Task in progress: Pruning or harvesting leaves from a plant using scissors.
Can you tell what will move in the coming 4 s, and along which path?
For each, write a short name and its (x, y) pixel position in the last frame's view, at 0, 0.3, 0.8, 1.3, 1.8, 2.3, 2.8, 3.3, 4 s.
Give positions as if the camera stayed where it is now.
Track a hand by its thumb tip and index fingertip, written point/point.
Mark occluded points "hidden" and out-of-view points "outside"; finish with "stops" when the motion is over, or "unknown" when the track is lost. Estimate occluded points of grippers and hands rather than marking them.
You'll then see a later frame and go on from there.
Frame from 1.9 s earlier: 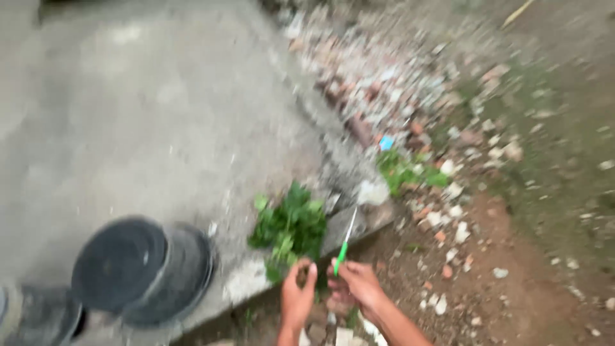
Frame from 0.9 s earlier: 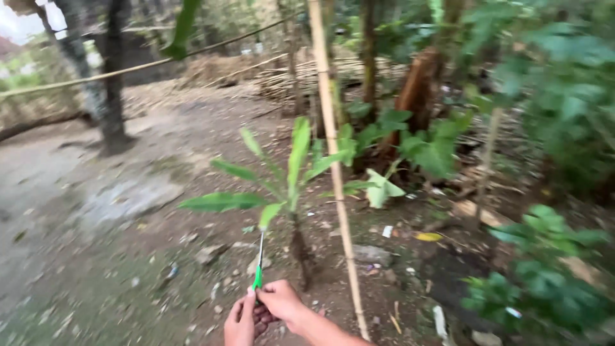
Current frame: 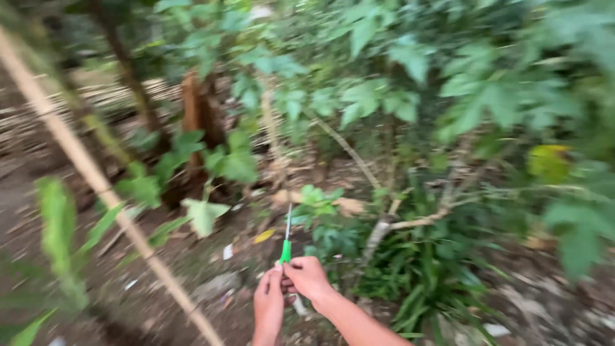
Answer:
green-handled scissors: (286, 245) (365, 229) (428, 222) (438, 234) (444, 248) (452, 259) (456, 257) (447, 259) (453, 255)
left hand: (276, 269)/(287, 270) (349, 249)/(351, 241) (410, 233)/(408, 219) (427, 248)/(441, 266) (438, 259)/(441, 273) (453, 272)/(450, 279) (459, 270)/(454, 284) (446, 271)/(446, 291) (453, 270)/(450, 286)
right hand: (281, 263)/(279, 274) (356, 248)/(352, 253) (408, 229)/(405, 228) (430, 249)/(429, 257) (430, 262)/(420, 265) (441, 272)/(425, 269) (444, 268)/(429, 268) (439, 268)/(423, 271) (445, 267)/(433, 267)

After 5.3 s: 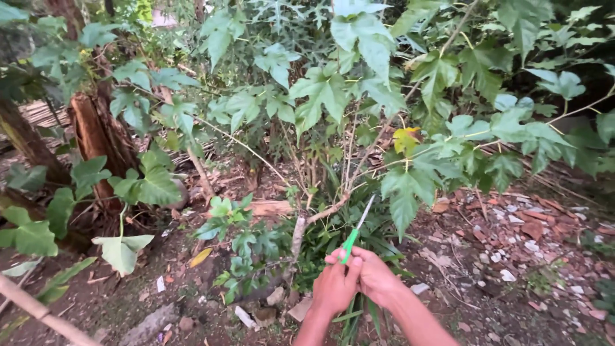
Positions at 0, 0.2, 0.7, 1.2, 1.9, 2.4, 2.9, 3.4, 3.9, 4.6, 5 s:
green-handled scissors: (353, 236) (349, 236) (340, 229) (301, 220) (265, 194) (238, 180) (228, 163) (231, 161) (227, 159) (224, 155) (219, 146)
left hand: (358, 259)/(349, 266) (353, 258)/(345, 267) (342, 251)/(337, 261) (298, 239)/(306, 252) (256, 220)/(264, 220) (233, 202)/(242, 207) (224, 181)/(230, 186) (213, 135)/(213, 134) (214, 129)/(202, 121) (217, 133)/(216, 133) (219, 128)/(218, 125)
right hand: (343, 251)/(335, 254) (339, 251)/(332, 254) (327, 247)/(320, 247) (289, 239)/(281, 241) (261, 208)/(256, 214) (236, 193)/(236, 200) (222, 172)/(224, 180) (228, 172)/(235, 179) (226, 172)/(240, 177) (225, 169)/(244, 171) (218, 159)/(235, 163)

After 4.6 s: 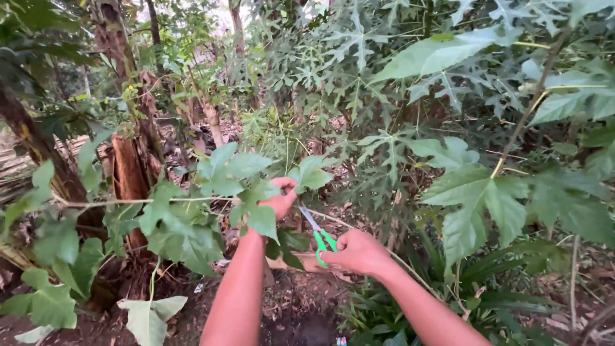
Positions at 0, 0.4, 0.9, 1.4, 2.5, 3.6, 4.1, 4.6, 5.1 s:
green-handled scissors: (319, 234) (313, 220) (318, 218) (330, 228) (323, 215) (312, 198) (303, 189) (291, 178) (285, 175)
small bunch of green leaves: (310, 174) (322, 171) (328, 174) (312, 198) (280, 191) (281, 206) stops
left hand: (298, 192)/(296, 190) (305, 186)/(303, 182) (307, 187)/(307, 181) (305, 224)/(297, 213) (248, 174)/(262, 183) (272, 184)/(267, 192) (268, 189)/(268, 185) (267, 188)/(273, 187) (265, 183)/(275, 181)
right hand: (323, 258)/(351, 262) (313, 244)/(339, 250) (314, 238)/(340, 246) (329, 240)/(342, 252) (327, 235)/(337, 247) (318, 222)/(335, 219) (313, 207)/(326, 197) (309, 196)/(319, 178) (302, 187)/(308, 172)

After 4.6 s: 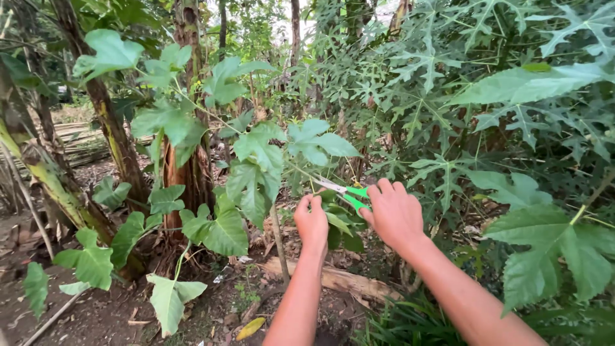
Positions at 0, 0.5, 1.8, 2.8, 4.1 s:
green-handled scissors: (346, 192) (341, 188) (364, 192) (363, 201) (381, 209)
small bunch of green leaves: (335, 219) (336, 222) (344, 225) (344, 228) (326, 207)
left hand: (317, 197)/(323, 198) (316, 192)/(326, 192) (341, 205)/(328, 212) (337, 208)/(336, 211) (316, 181)/(314, 170)
right hand: (361, 214)/(375, 197) (355, 203)/(366, 189) (377, 209)/(389, 197) (380, 218)/(389, 202) (389, 230)/(403, 222)

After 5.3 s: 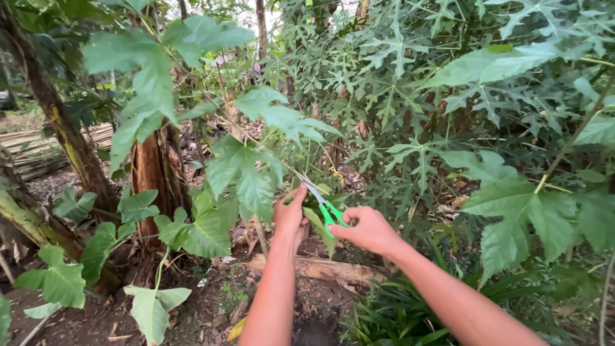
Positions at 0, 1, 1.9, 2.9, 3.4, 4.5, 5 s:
green-handled scissors: (324, 206) (354, 230) (439, 252) (528, 254) (529, 253) (563, 254) (567, 253)
small bunch of green leaves: (313, 219) (331, 252) (390, 272) hidden hidden hidden (530, 216)
left hand: (304, 186)/(309, 190) (308, 217)/(318, 225) (372, 221)/(381, 249) (463, 204)/(446, 183) (479, 200)/(443, 188) (479, 161)/(481, 170) (545, 180)/(527, 173)
right hand: (330, 229)/(349, 234) (356, 252)/(369, 266) (442, 278)/(452, 291) (541, 284)/(539, 303) (541, 274)/(540, 297) (573, 284)/(557, 297) (581, 287)/(566, 296)

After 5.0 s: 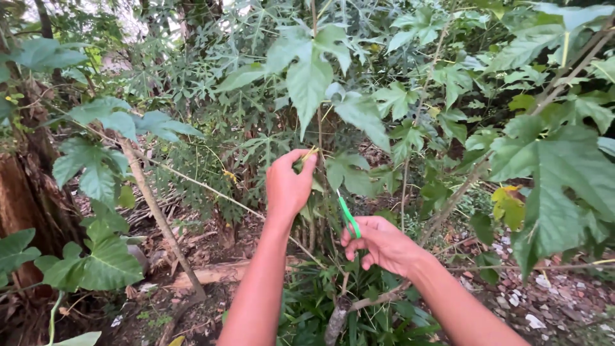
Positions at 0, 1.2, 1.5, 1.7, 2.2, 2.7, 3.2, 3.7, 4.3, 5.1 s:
green-handled scissors: (343, 206) (340, 188) (335, 193) (343, 209) (355, 211) (343, 196) (326, 193) (318, 188) (317, 180) (337, 225)
small bunch of green leaves: (315, 185) (320, 193) (316, 191) (320, 197) (331, 196) (304, 194) (306, 199) (311, 195) (308, 199) (281, 247)
left hand: (315, 157)/(311, 154) (311, 158)/(321, 162) (305, 161)/(313, 163) (306, 160)/(312, 169) (333, 158)/(325, 169) (295, 166)/(291, 168) (296, 165)/(296, 167) (304, 162)/(305, 168) (300, 166)/(302, 171) (251, 217)/(266, 219)
right hand: (351, 228)/(347, 237) (344, 196)/(343, 210) (346, 212)/(345, 225) (353, 231)/(353, 241) (364, 227)/(364, 238) (346, 223)/(363, 225) (328, 219)/(347, 212) (320, 221)/(331, 211) (313, 206)/(335, 202) (330, 253)/(349, 247)

